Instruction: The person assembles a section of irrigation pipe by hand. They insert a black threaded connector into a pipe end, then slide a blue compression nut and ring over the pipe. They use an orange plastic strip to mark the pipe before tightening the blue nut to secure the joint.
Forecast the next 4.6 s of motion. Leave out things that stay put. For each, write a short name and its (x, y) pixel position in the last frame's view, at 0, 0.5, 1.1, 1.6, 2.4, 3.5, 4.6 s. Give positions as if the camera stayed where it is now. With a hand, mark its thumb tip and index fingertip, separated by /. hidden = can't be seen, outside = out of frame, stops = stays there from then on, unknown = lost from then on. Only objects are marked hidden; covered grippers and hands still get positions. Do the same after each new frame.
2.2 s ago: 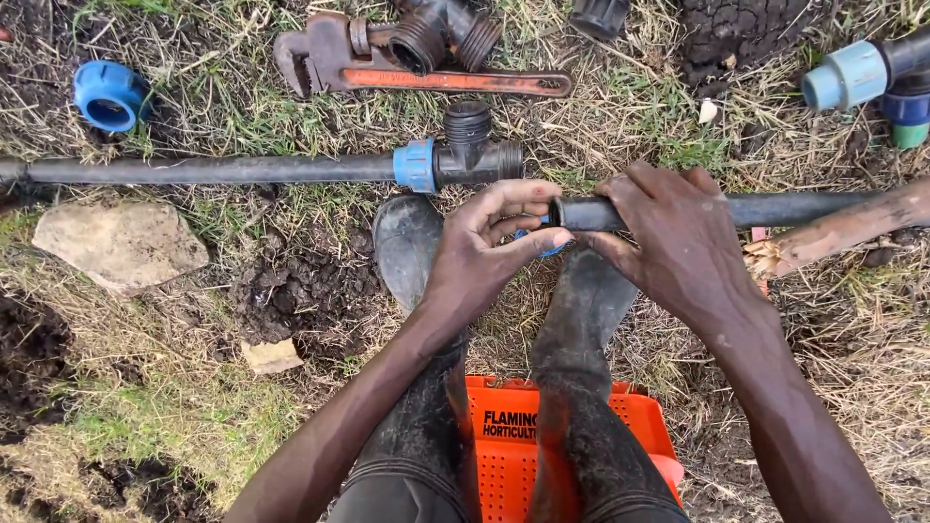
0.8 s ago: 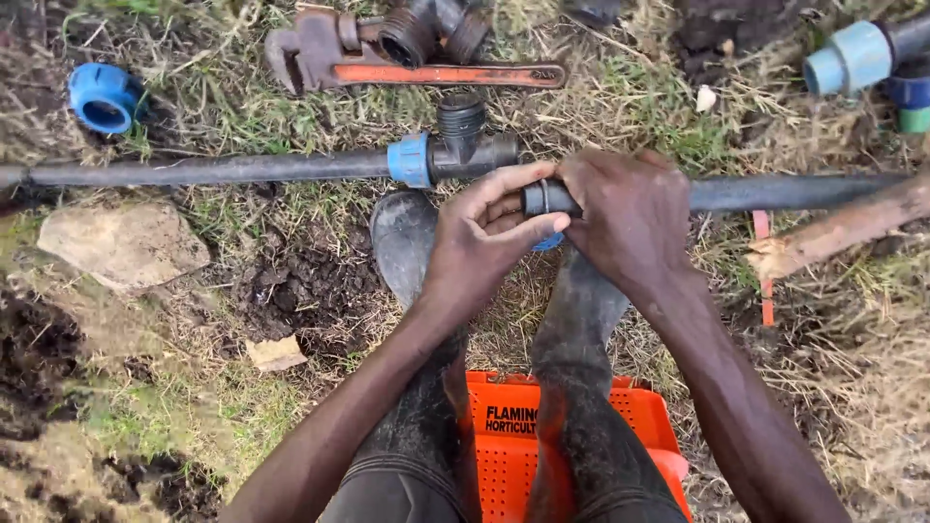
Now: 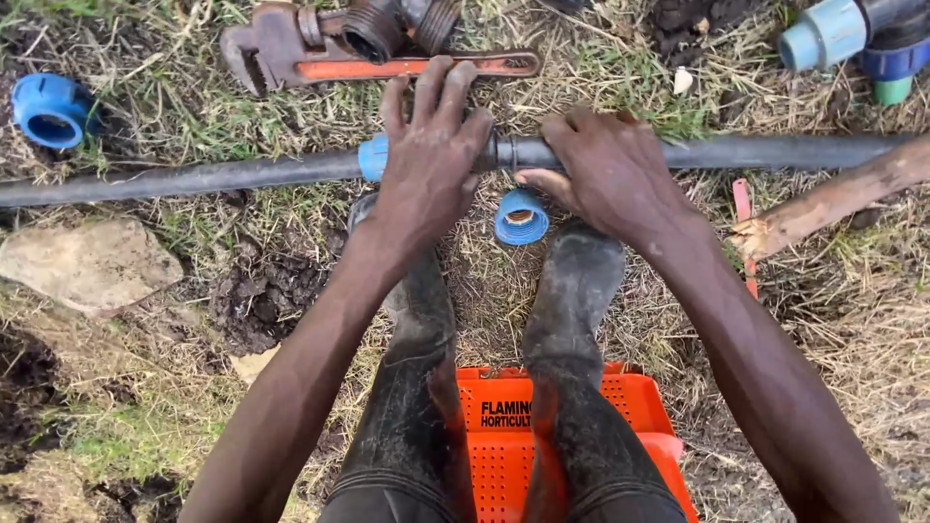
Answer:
thick black pipe: (712, 153) (732, 163) (756, 166) (758, 165) (752, 150) (768, 150) (744, 152)
black pipe with tee fitting: (269, 173) (296, 180) (260, 191) (238, 194) (238, 193) (235, 191) (149, 216)
left hand: (468, 157)/(480, 127) (472, 183)/(488, 145) (481, 201)/(501, 150) (477, 204)/(501, 152) (482, 197)/(505, 153) (486, 194)/(506, 144) (574, 177)/(536, 160)
right hand: (522, 177)/(556, 154) (506, 192)/(519, 170) (516, 192)/(531, 183) (528, 202)/(529, 153) (520, 186)/(556, 165) (519, 173)/(556, 171) (517, 190)/(500, 179)

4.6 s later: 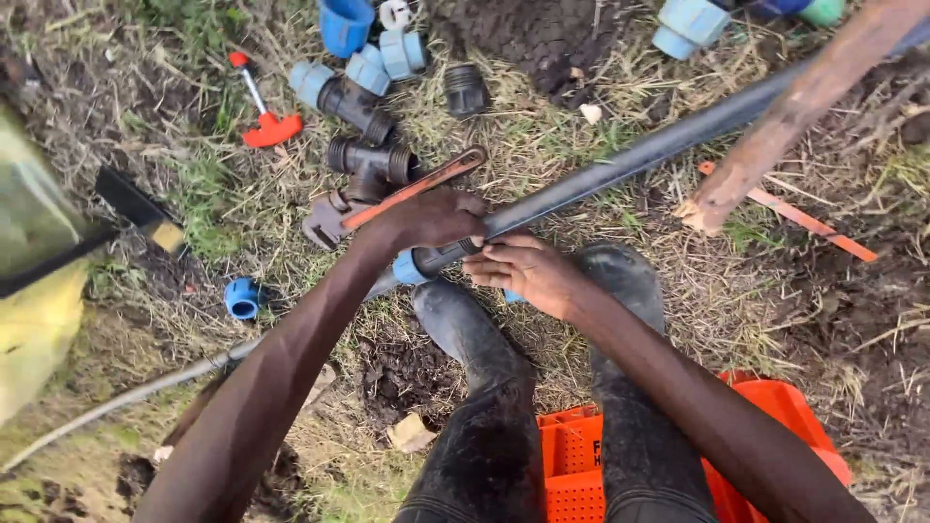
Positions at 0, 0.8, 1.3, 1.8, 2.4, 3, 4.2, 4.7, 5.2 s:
thick black pipe: (668, 141) (680, 124) (703, 138) (687, 129) (652, 145) (633, 161) (619, 162) stops
black pipe with tee fitting: (247, 349) (282, 335) (321, 318) (294, 323) (302, 318) (310, 316) stops
thin orange strip: (792, 214) (792, 214) (792, 214) (787, 208) (764, 251) (706, 200) (604, 227) (609, 254) (610, 269)
wooden stick: (806, 102) (806, 102) (806, 102) (806, 102) (781, 75) (699, 92) stops
left hand: (501, 231)/(493, 223) (499, 230)/(496, 227) (505, 236)/(492, 235) (485, 230)/(491, 233) (491, 231)/(494, 231) (488, 236)/(490, 240) (556, 256)/(540, 173) (588, 238)/(599, 222) (577, 237)/(588, 228)
right hand: (483, 251)/(474, 246) (486, 242)/(485, 237) (549, 259)/(547, 248) (754, 212)/(769, 195) (756, 171)/(754, 173) (670, 196)/(665, 190) (631, 227)/(584, 221) (630, 236)/(600, 244) (633, 238)/(617, 257)

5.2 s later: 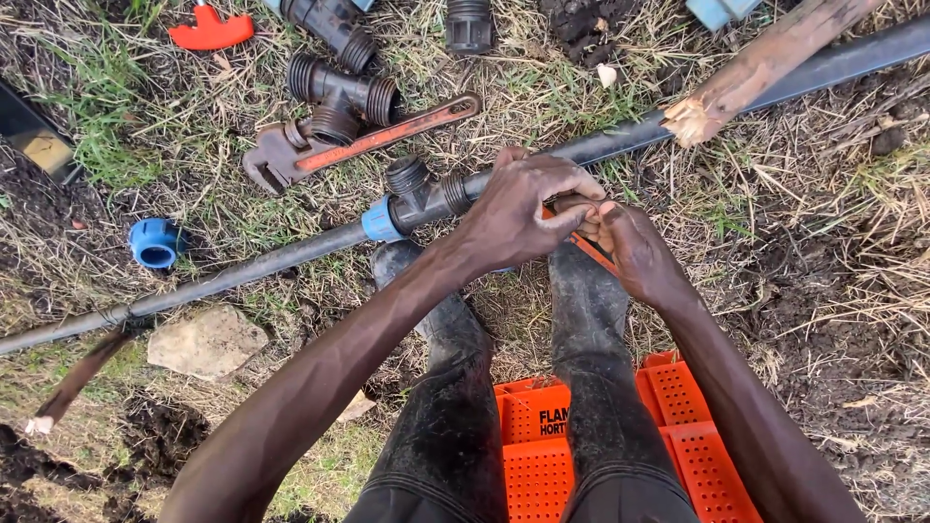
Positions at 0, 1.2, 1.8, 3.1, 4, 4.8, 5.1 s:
thin orange strip: (587, 247) (579, 243) (553, 224) (626, 214) (625, 210) (617, 222) (633, 203)
left hand: (584, 209)/(597, 200) (557, 199)/(579, 189) (489, 145)/(514, 132) (473, 224)/(465, 180) (476, 221)/(470, 174) (466, 225)/(463, 175) (460, 228)/(463, 177)
right hand: (624, 218)/(603, 235) (585, 215)/(558, 211) (572, 234)/(551, 216) (524, 214)/(521, 217) (515, 209)/(509, 212) (503, 203)/(503, 206) (506, 201)/(508, 210)

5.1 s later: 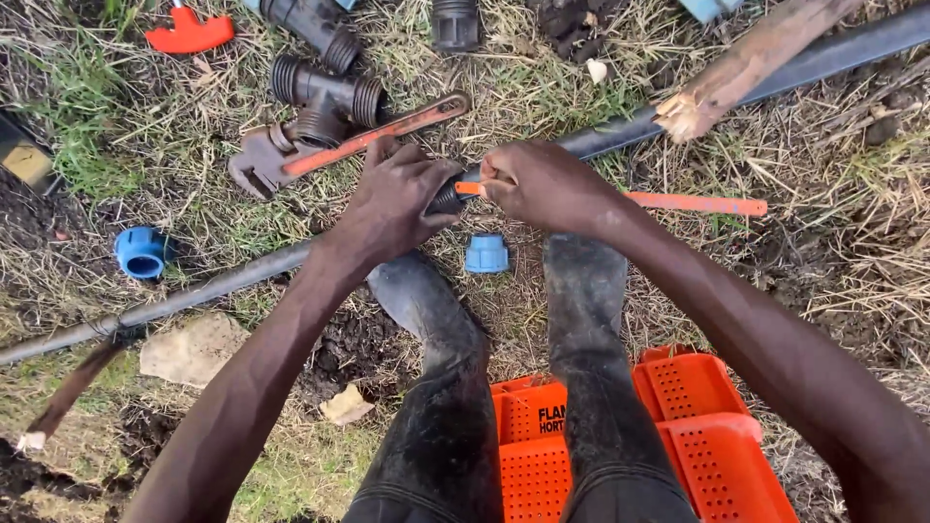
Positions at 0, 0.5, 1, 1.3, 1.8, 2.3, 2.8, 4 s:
black pipe with tee fitting: (247, 273) (248, 281) (255, 272) (253, 269) (247, 279) (245, 280) (231, 286) (239, 287)
thin orange strip: (628, 199) (614, 187) (616, 128) (613, 110) (620, 125) (628, 141) (623, 115) (630, 199)
right hand: (498, 200)/(501, 209) (487, 196)/(495, 207) (513, 161)/(504, 169) (508, 159)/(496, 170) (504, 170)/(503, 181) (509, 171)/(514, 164) (540, 178)/(535, 178) (545, 261)/(554, 224)

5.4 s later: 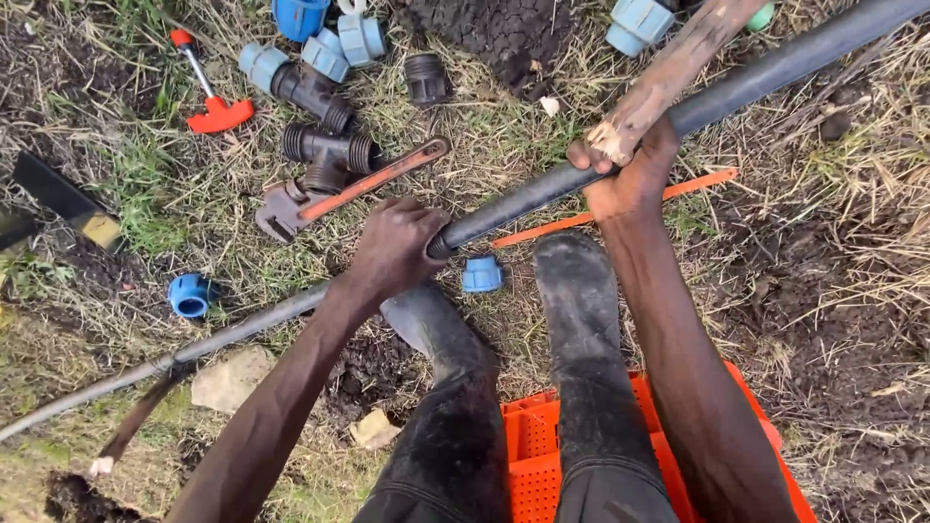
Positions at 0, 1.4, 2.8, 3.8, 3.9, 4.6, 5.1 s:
thick black pipe: (683, 116) (576, 158) (568, 156) (567, 181) (569, 173) (671, 164) (661, 130)
black pipe with tee fitting: (254, 324) (244, 322) (239, 317) (253, 317) (255, 317) (256, 322) (263, 301)
left hand: (439, 258)/(442, 227) (450, 299)/(438, 272) (409, 259)/(393, 215) (418, 255)/(417, 228) (421, 256)/(422, 228) (419, 244)/(403, 215) (460, 251)/(453, 214)
right hand: (652, 105)/(629, 110) (580, 159)/(586, 157) (460, 241)/(452, 215) (473, 236)/(470, 224) (476, 236)/(476, 226) (554, 230)/(542, 217) (550, 208)/(534, 198)

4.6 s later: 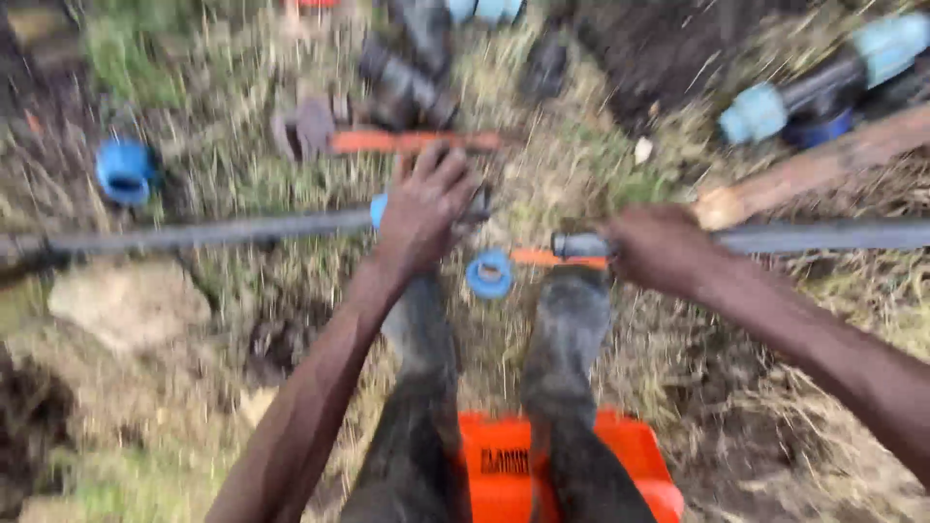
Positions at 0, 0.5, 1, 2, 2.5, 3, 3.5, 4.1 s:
thick black pipe: (756, 238) (745, 205) (695, 218) (691, 222) (688, 230) (696, 210) stops
black pipe with tee fitting: (262, 230) (282, 212) stops
light blue compression nut: (490, 275) (490, 275) (490, 275) (490, 275) (490, 275) (490, 275) (493, 260) (519, 256)
black rubber O-ring: (561, 245) (561, 245) (561, 245) (503, 224) (498, 234) hidden hidden hidden
left hand: (466, 215)/(470, 179) (528, 240)/(539, 201) (514, 275)/(516, 232) (527, 241)/(524, 229) (535, 233)/(517, 239) (498, 236)/(475, 251) (482, 256)/(474, 250) (496, 250)/(502, 237)
right hand: (614, 254)/(601, 237) (604, 232)/(592, 216) (587, 248)/(592, 229) (567, 259)/(565, 229) (563, 268)/(560, 236) (597, 235)/(577, 201) (573, 238)/(577, 206) (505, 292)/(542, 239)

